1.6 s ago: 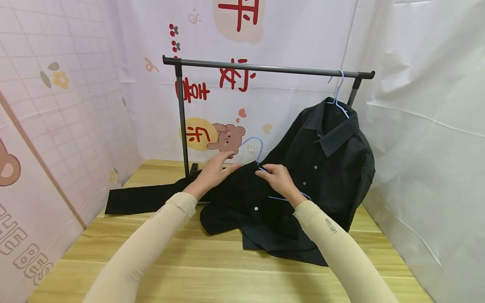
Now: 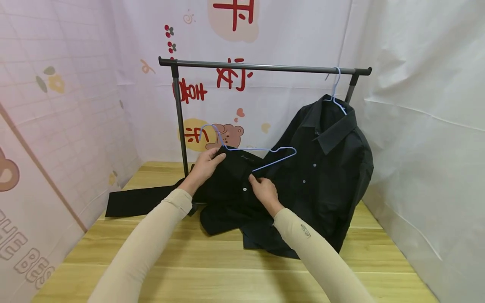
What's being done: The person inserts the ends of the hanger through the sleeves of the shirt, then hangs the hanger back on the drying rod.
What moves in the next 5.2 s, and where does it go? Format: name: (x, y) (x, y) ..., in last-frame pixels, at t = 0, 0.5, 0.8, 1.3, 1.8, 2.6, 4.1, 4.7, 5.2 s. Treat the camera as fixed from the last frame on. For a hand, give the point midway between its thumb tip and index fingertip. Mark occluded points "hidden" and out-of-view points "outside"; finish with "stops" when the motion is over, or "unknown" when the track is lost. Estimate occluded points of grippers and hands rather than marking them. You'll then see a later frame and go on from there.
black button-up shirt: (231, 192) (232, 192) (233, 193) (235, 194) (235, 194) (235, 194) (234, 188) (231, 189) (227, 172)
light blue wire hanger: (227, 149) (226, 148) (228, 151) (213, 155) (210, 158) (220, 161) (252, 144) (236, 150) (210, 120)
left hand: (225, 155) (225, 155) (225, 157) (211, 155) (206, 166) (217, 165) (177, 160) (213, 157) (190, 136)
right hand: (253, 180) (255, 174) (257, 172) (275, 176) (278, 174) unknown

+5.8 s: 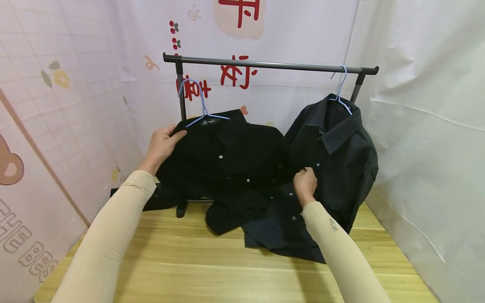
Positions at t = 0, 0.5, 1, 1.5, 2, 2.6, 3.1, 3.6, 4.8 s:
black button-up shirt: (226, 168) (224, 169) (224, 172) (225, 181) (226, 187) (232, 182) (244, 169) (244, 174) (235, 184)
light blue wire hanger: (205, 115) (189, 110) (190, 111) (213, 130) (220, 138) (237, 126) (258, 107) (262, 116) (288, 141)
left hand: (186, 131) (171, 130) (173, 132) (192, 140) (199, 148) (182, 157) (191, 173) (229, 205) (166, 173)
right hand: (303, 170) (321, 143) (307, 132) (275, 143) (266, 167) (282, 156) (291, 148) (289, 156) (300, 176)

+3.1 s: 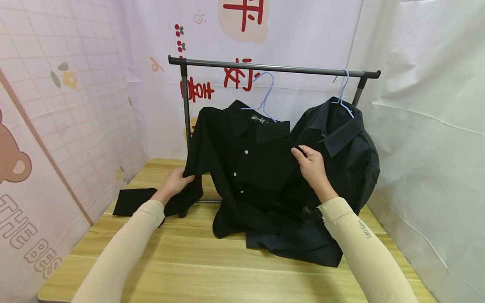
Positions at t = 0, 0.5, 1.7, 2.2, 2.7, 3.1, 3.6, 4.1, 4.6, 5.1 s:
black button-up shirt: (246, 170) (246, 175) (237, 184) (232, 187) (237, 185) (236, 186) (242, 183) (238, 187) (236, 194) (234, 196)
light blue wire hanger: (261, 109) (265, 118) (290, 143) (295, 144) (300, 141) (298, 143) (300, 141) (301, 136) (299, 138) (296, 138)
left hand: (194, 173) (230, 205) (170, 173) (153, 208) (140, 178) (188, 221) (173, 192) (151, 183) (170, 234) (176, 208)
right hand: (293, 150) (291, 157) (301, 177) (306, 177) (309, 175) (306, 177) (308, 177) (308, 174) (306, 177) (304, 176)

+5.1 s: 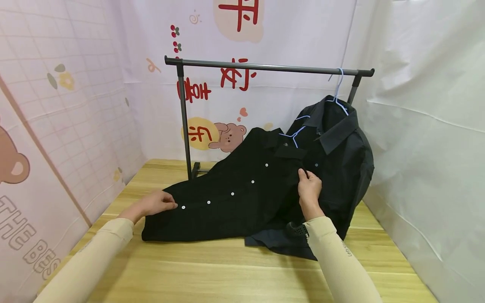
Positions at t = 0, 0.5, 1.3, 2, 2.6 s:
black button-up shirt: (233, 195) (233, 195) (236, 190) (234, 170) hidden
light blue wire hanger: (293, 136) (292, 136) (272, 120) (250, 91) hidden
left hand: (175, 208) (178, 155) (186, 135) (186, 135) unknown
right hand: (301, 174) (300, 174) (293, 159) (277, 131) unknown

